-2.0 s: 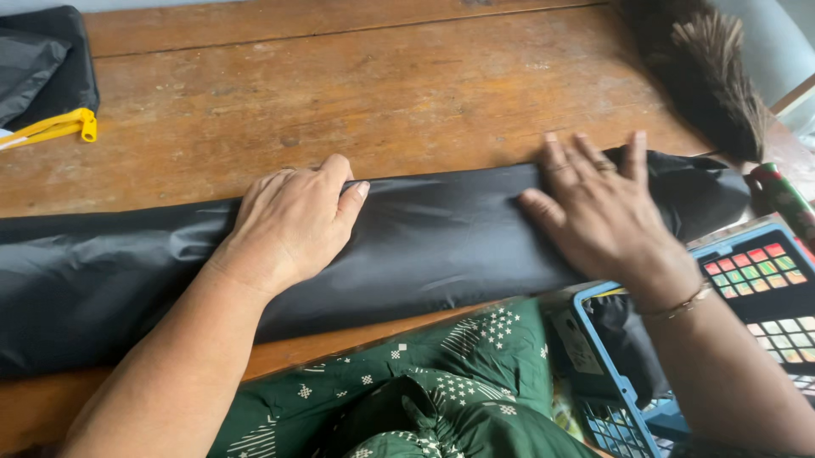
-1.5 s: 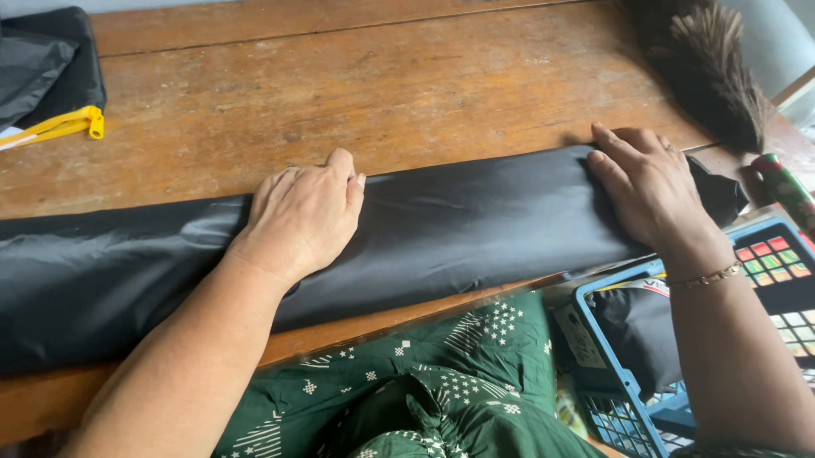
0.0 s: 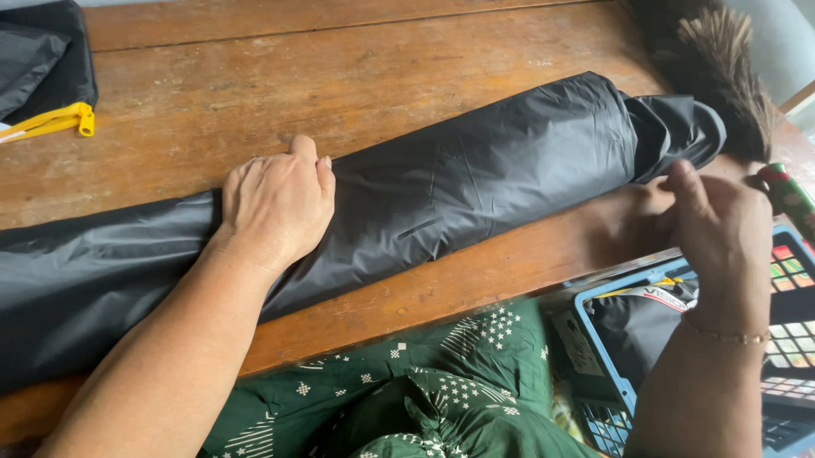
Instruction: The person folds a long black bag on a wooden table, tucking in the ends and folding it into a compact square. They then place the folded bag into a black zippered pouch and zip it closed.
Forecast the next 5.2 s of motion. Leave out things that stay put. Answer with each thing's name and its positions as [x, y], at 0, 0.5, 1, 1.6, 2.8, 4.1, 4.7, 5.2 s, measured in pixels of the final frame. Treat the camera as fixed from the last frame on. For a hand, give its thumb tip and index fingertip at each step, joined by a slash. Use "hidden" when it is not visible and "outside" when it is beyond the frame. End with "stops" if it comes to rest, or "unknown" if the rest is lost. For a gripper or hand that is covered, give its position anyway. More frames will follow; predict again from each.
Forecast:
long black fabric bag: [334, 235] [335, 234] [336, 233] [337, 232] [339, 232] [343, 233] [343, 251] [380, 238]
left hand: [321, 161]/[303, 176] [318, 159]/[301, 176] [324, 160]/[303, 176] [329, 160]/[306, 176] [330, 160]/[307, 177] [338, 159]/[317, 177] [338, 161]/[328, 145] [213, 227]/[161, 251]
right hand: [673, 162]/[655, 206] [710, 125]/[701, 121] unknown

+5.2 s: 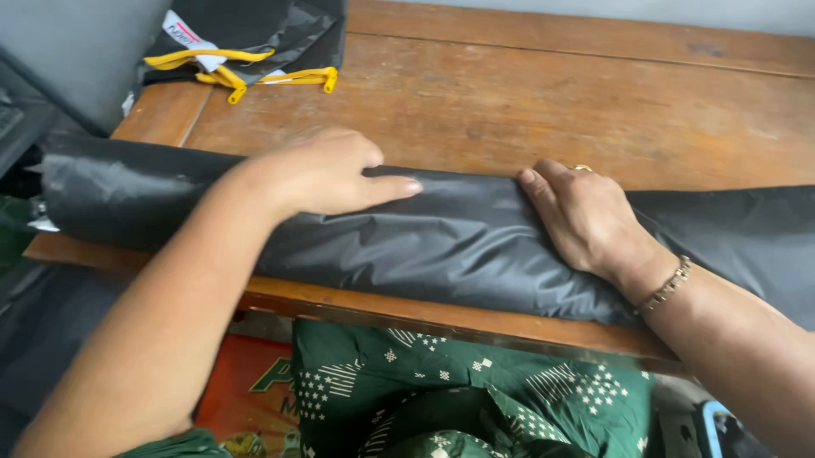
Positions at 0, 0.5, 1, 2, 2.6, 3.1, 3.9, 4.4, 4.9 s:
long black fabric bag: [535, 248] [531, 251] [527, 252] [513, 251] [522, 248] stops
left hand: [415, 187]/[361, 194] [280, 204]/[268, 201] [292, 173]/[225, 185] [404, 174]/[371, 194] [399, 167]/[379, 190] stops
right hand: [528, 172]/[539, 197] [519, 187]/[550, 213] [519, 189]/[547, 215] [508, 185]/[540, 213] [501, 176]/[533, 210] [503, 174]/[537, 212] [504, 171]/[538, 209] [512, 167]/[533, 206] [513, 174]/[536, 208]

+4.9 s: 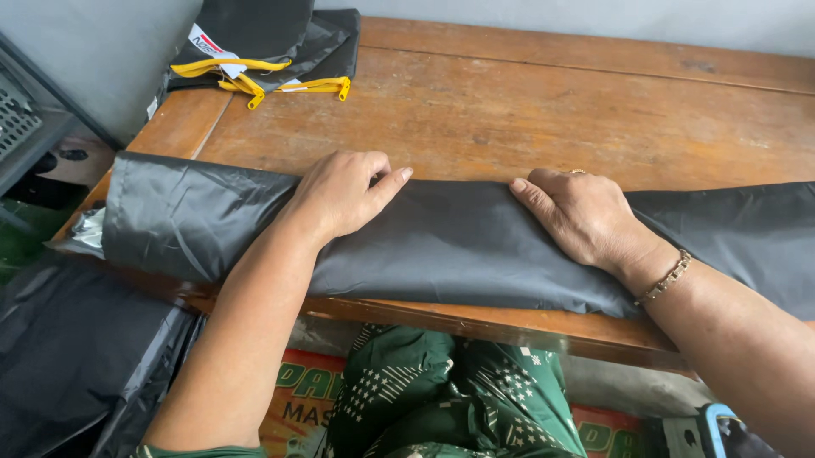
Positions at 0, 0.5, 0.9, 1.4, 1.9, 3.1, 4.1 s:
long black fabric bag: [528, 248] [528, 254] [525, 251] [521, 253] [521, 255] [483, 239] [449, 242]
left hand: [404, 171]/[385, 194] [443, 155]/[419, 150] [468, 229]/[449, 176] [247, 162]/[248, 146] [148, 150]/[120, 148] [613, 255]/[592, 167] [577, 242]/[568, 205]
right hand: [514, 176]/[536, 211] [515, 192]/[542, 210] [518, 191]/[542, 208] [509, 194]/[537, 210] [501, 193]/[536, 210] [523, 173]/[534, 191] [709, 207]/[714, 173]

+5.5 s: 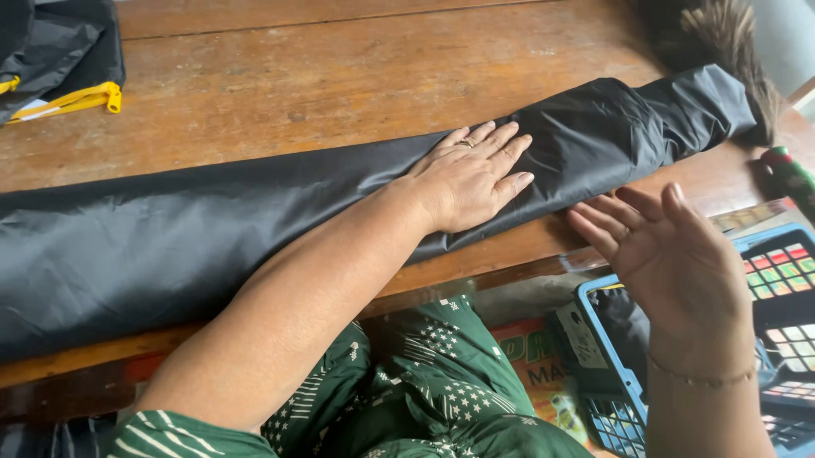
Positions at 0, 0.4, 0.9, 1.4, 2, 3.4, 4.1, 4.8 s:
long black fabric bag: [242, 229] [228, 228] [232, 221] [216, 225] [185, 236] [187, 251] [170, 251] [202, 255]
left hand: [530, 176]/[526, 136] [532, 183]/[529, 134] [501, 156]/[497, 111] [380, 14]/[369, 13] [519, 181]/[485, 125] [363, 201]/[338, 162] [323, 196]/[309, 154] outside
right hand: [668, 190]/[648, 203] [541, 154]/[587, 115] [531, 180]/[570, 131] [481, 212]/[445, 145] [459, 239]/[389, 180] [373, 225]/[377, 135] [358, 236]/[333, 165] [363, 242]/[335, 171]

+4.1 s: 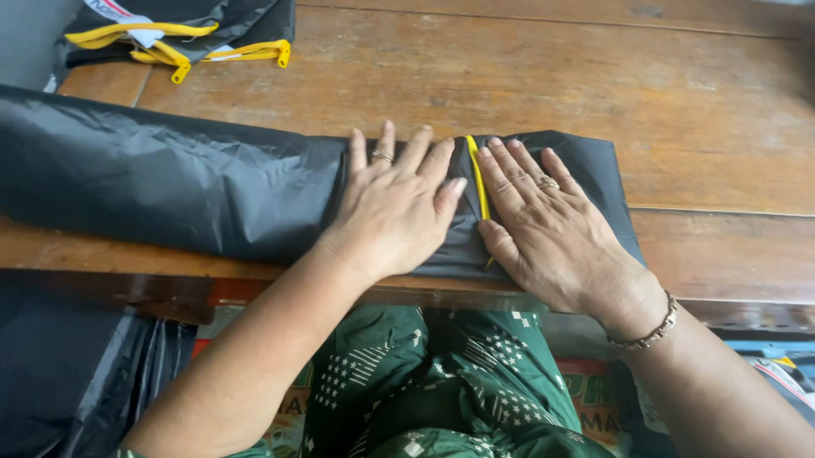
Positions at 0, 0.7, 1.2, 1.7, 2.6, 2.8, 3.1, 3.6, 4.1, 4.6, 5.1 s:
long black fabric bag: [318, 197] [336, 208] [343, 205] [343, 202] [327, 209] [323, 209] [317, 206] [308, 205] [326, 213] [323, 210] [340, 204]
left hand: [462, 180]/[450, 138] [164, 159]/[161, 146] [120, 132]/[108, 136] [134, 118]/[107, 125] [484, 195]/[462, 145] [480, 196]/[464, 146] [478, 193]/[459, 151] [373, 153]/[379, 113] [341, 220]/[344, 187] [282, 199]/[264, 156] [75, 179]/[22, 185]
right hand: [485, 225]/[479, 154] [487, 233]/[479, 160] [489, 231]/[478, 157] [485, 233]/[479, 158] [482, 230]/[477, 158] [496, 222]/[503, 134] [491, 206]/[507, 113] [381, 265]/[388, 170] [380, 263]/[368, 192] [335, 286]/[323, 195] [310, 283]/[326, 201]

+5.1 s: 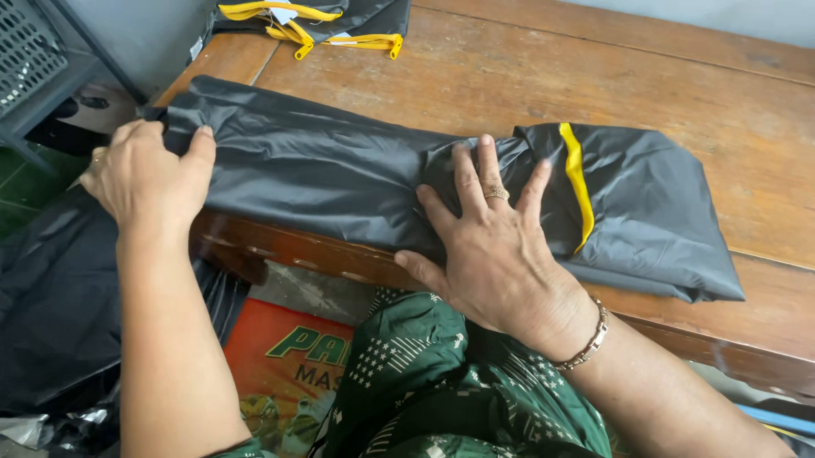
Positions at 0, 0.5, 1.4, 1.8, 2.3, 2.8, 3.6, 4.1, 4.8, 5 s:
long black fabric bag: [427, 193] [469, 209] [461, 206] [473, 201] [456, 201] [447, 214] [454, 220] [557, 163] [561, 156] [576, 151]
left hand: [203, 129]/[157, 127] [190, 277]/[114, 270] [339, 223]/[279, 196] [421, 187]/[362, 119] [283, 42]/[310, 20] [280, 65]/[351, 77] [397, 102]/[414, 109] [619, 56]/[588, 75] [533, 135]/[567, 90] [585, 118]/[616, 47]
right hand: [397, 258]/[424, 187] [447, 292]/[463, 193] [436, 294]/[439, 207] [436, 293]/[442, 207] [436, 293]/[441, 208] [414, 315]/[427, 199] [455, 336]/[455, 197] [457, 312]/[470, 296] [469, 309]/[475, 297] [454, 321]/[469, 280]

